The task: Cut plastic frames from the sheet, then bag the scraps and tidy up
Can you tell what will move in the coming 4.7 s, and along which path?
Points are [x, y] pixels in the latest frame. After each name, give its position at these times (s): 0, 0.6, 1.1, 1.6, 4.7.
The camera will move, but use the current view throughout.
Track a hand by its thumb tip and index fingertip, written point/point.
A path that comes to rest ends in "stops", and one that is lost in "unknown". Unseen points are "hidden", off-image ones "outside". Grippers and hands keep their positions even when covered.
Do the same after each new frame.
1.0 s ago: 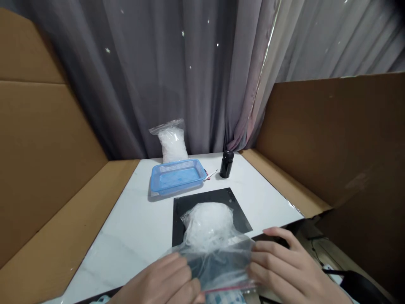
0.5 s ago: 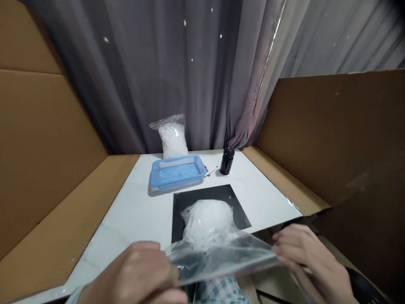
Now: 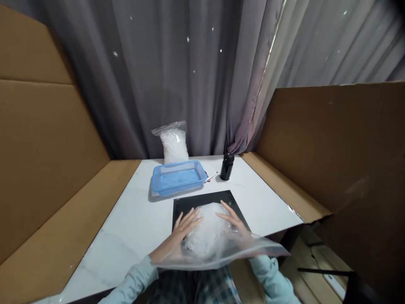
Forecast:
clear zip bag of plastic scraps: [209, 236] [205, 213] [200, 210] [201, 215] [213, 187]
plump zip bag of white plastic: [174, 144] [174, 144] [174, 144] [174, 144] [157, 171]
left hand: [197, 254]/[202, 215] [196, 207]/[195, 201] [167, 193]/[171, 196] [191, 232]/[183, 200] [144, 167]/[140, 177]
right hand: [224, 231]/[217, 210] [212, 205]/[210, 204] [235, 187]/[235, 191] [212, 229]/[220, 197] [217, 190]/[214, 189]

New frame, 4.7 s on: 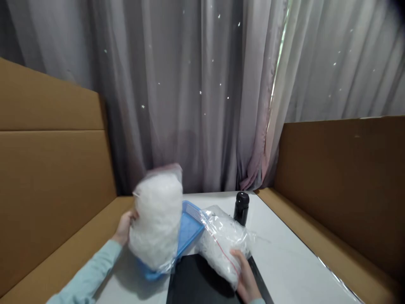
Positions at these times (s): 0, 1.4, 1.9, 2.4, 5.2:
clear zip bag of plastic scraps: [225, 242] [219, 245] [202, 199] hidden [184, 229]
plump zip bag of white plastic: [157, 220] [138, 254] [135, 254] [133, 255] [149, 229]
blue plastic basket: [180, 236] [180, 236] [180, 236] [180, 236] [158, 263]
white craft knife and small cutting tools: [221, 225] [221, 225] [221, 225] [221, 225] [213, 231]
left hand: [146, 211]/[139, 224] [128, 229]/[142, 230] unknown
right hand: [231, 249]/[226, 244] [228, 255]/[226, 248] [203, 221]/[203, 218] unknown

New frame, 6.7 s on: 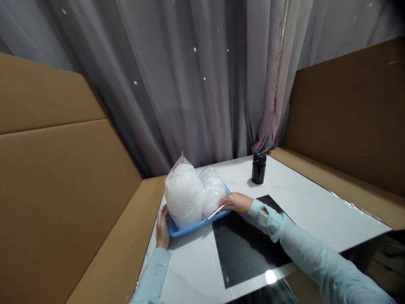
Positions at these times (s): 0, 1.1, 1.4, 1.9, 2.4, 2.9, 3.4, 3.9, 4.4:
blue plastic basket: [200, 216] [200, 217] [200, 216] [201, 216] [201, 216] [201, 216] [200, 211] [200, 207] [202, 205]
right hand: [221, 209]/[220, 211] [217, 216]/[215, 217] [211, 218]/[216, 217] [212, 216]/[215, 216] [211, 212]/[218, 219] [214, 210]/[217, 218] [230, 203]/[230, 195] [271, 208]/[271, 204] [278, 204]/[283, 196]

